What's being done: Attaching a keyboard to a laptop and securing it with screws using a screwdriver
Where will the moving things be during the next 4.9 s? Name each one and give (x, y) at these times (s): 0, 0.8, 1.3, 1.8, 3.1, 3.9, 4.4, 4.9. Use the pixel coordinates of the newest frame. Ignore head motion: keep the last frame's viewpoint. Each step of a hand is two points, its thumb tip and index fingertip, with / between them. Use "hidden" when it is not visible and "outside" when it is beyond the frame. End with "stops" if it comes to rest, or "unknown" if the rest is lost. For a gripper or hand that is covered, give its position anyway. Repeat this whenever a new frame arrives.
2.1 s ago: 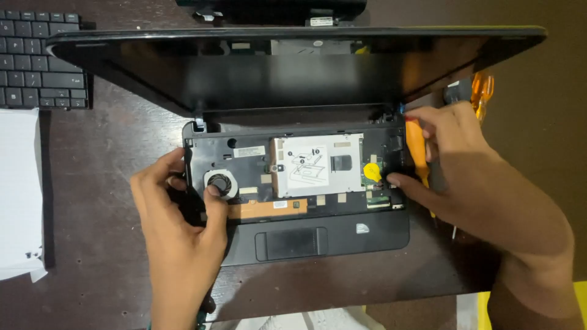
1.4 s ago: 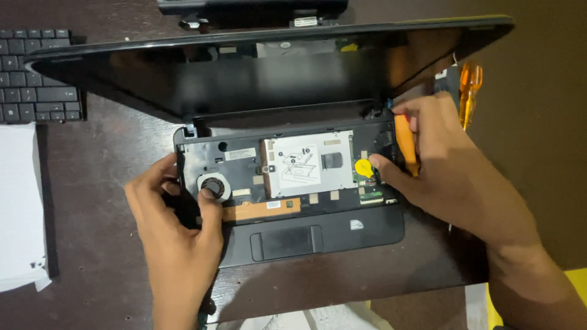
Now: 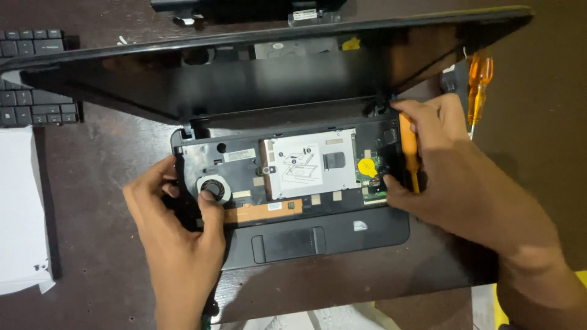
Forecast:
black laptop keyboard: (35, 84) (35, 84) (35, 84) (35, 84) outside (235, 263) (306, 226) (339, 169)
left hand: (203, 194)/(173, 160) (188, 203)/(167, 165) (198, 211)/(165, 171) outside unknown
right hand: (389, 187)/(394, 110) (412, 136)/(415, 100) (409, 128)/(415, 95) (414, 116)/(422, 84) (396, 212)/(371, 181) outside/(298, 271) (414, 293)/(401, 252) (414, 220)/(416, 204)

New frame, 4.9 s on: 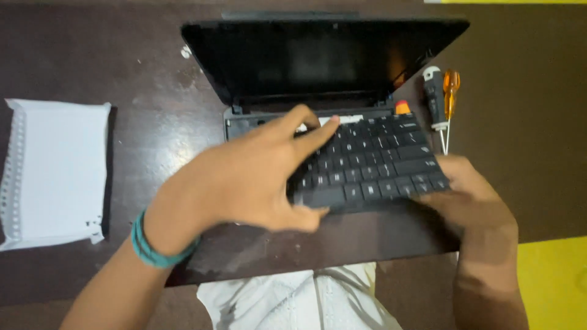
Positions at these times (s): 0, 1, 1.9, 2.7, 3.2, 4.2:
black laptop keyboard: (344, 163) (334, 142) (359, 132) (355, 133) (362, 135) (352, 132)
left hand: (324, 219)/(333, 119) (331, 188)/(347, 117) (329, 180)/(352, 114) (335, 180)/(355, 118) (342, 179)/(355, 119) (343, 182)/(353, 118)
right hand: (410, 194)/(411, 180) (399, 182)/(400, 182) (409, 162)/(406, 158) (391, 163)/(399, 161) (392, 164)/(385, 162) (392, 169)/(376, 172)

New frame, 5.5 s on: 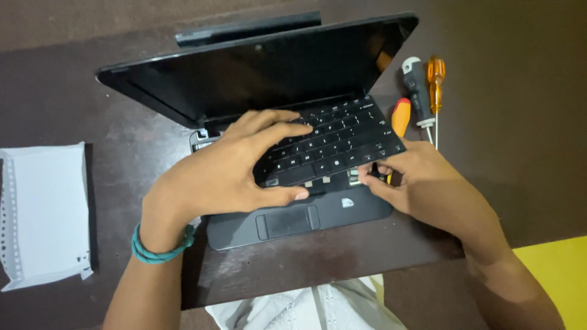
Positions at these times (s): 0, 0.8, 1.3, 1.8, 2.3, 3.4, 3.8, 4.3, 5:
black laptop keyboard: (307, 147) (302, 158) (290, 160) (284, 165) stops
left hand: (303, 200)/(312, 129) (301, 206)/(313, 141) (298, 211)/(309, 150) (294, 204)/(305, 156) (292, 210)/(298, 149) (289, 187)/(271, 140) (290, 192)/(262, 141) (268, 195)/(216, 151) (274, 197)/(255, 147)
right hand: (365, 177)/(372, 183) (381, 195)/(382, 135) (373, 174)/(381, 135) (372, 180)/(382, 135) (358, 137)/(360, 108) (332, 151)/(347, 117) (317, 166)/(318, 133) (328, 173)/(341, 129) (276, 187)/(264, 145)

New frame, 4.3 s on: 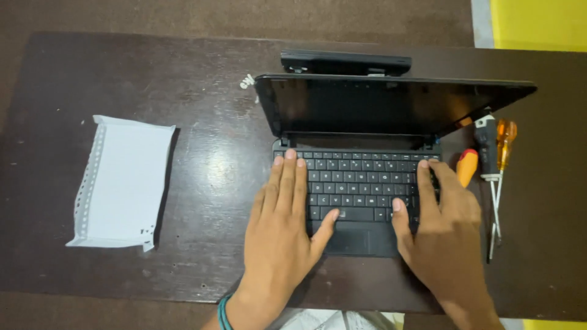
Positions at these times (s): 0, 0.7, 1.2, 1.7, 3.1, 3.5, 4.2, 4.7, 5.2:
black HP laptop: (358, 165) (358, 165) (358, 165) (358, 165) (361, 172) (360, 176) (370, 191) (363, 195) (358, 202)
left hand: (338, 210)/(301, 160) (342, 213)/(334, 164) (332, 208)/(297, 158) (326, 211)/(294, 171) (380, 95)/(369, 97) (380, 106)/(368, 112) (360, 223)/(372, 212) (343, 248)/(366, 226) (342, 249)/(351, 256)
right hand: (397, 202)/(421, 165) (345, 204)/(343, 164) (398, 200)/(412, 159) (394, 204)/(415, 162) (362, 261)/(382, 203) (365, 256)/(380, 213) (400, 268)/(512, 223) (452, 262)/(476, 234) (424, 252)/(441, 245)

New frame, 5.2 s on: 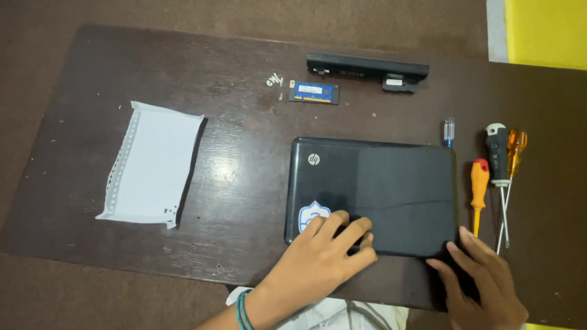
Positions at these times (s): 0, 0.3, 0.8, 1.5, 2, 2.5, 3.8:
orange screwdriver with red cap: (479, 192) (479, 192) (488, 193) (500, 193) (537, 202) (502, 292) (479, 295)
tiny black screw: hidden hidden hidden hidden hidden (369, 266) (391, 267)
left hand: (355, 239)/(363, 246) (339, 194)/(309, 176) (151, 211)/(168, 193) (154, 215)/(166, 211) (177, 217)/(177, 213) (370, 267)/(359, 242) (391, 269)/(388, 257)
right hand: (432, 250)/(450, 244) (440, 245)/(459, 229) (455, 220)/(471, 199) (497, 205)/(509, 193) (520, 216)/(523, 190) (492, 312)/(478, 292) outside

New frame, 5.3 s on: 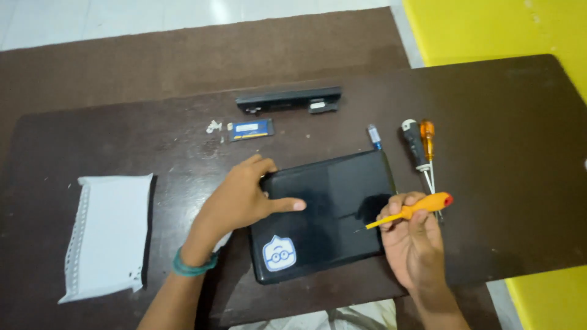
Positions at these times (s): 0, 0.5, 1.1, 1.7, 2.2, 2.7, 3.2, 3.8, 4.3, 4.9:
black HP laptop: (323, 215) (321, 189) (325, 205) (335, 200) (332, 193) (342, 198) (335, 201) (330, 202) (332, 203) (334, 199)
orange screwdriver with red cap: (415, 209) (472, 181) (385, 146) (405, 191) (410, 199) (376, 219) (340, 166) (327, 173) (348, 185) (334, 168)
left hand: (302, 207)/(277, 181) (297, 218)/(282, 186) (316, 239)/(298, 210) (321, 224)/(294, 205) (302, 200)/(293, 206) (331, 232)/(298, 209) (336, 226)/(301, 211) stops
right hand: (421, 210)/(409, 203) (483, 187)/(453, 174) (376, 156)/(375, 141) (408, 191)/(383, 178) (406, 187)/(374, 202) (358, 244)/(337, 195) (338, 193)/(348, 165) (368, 200)/(351, 166) (356, 209)/(372, 176) (378, 174)/(354, 169)

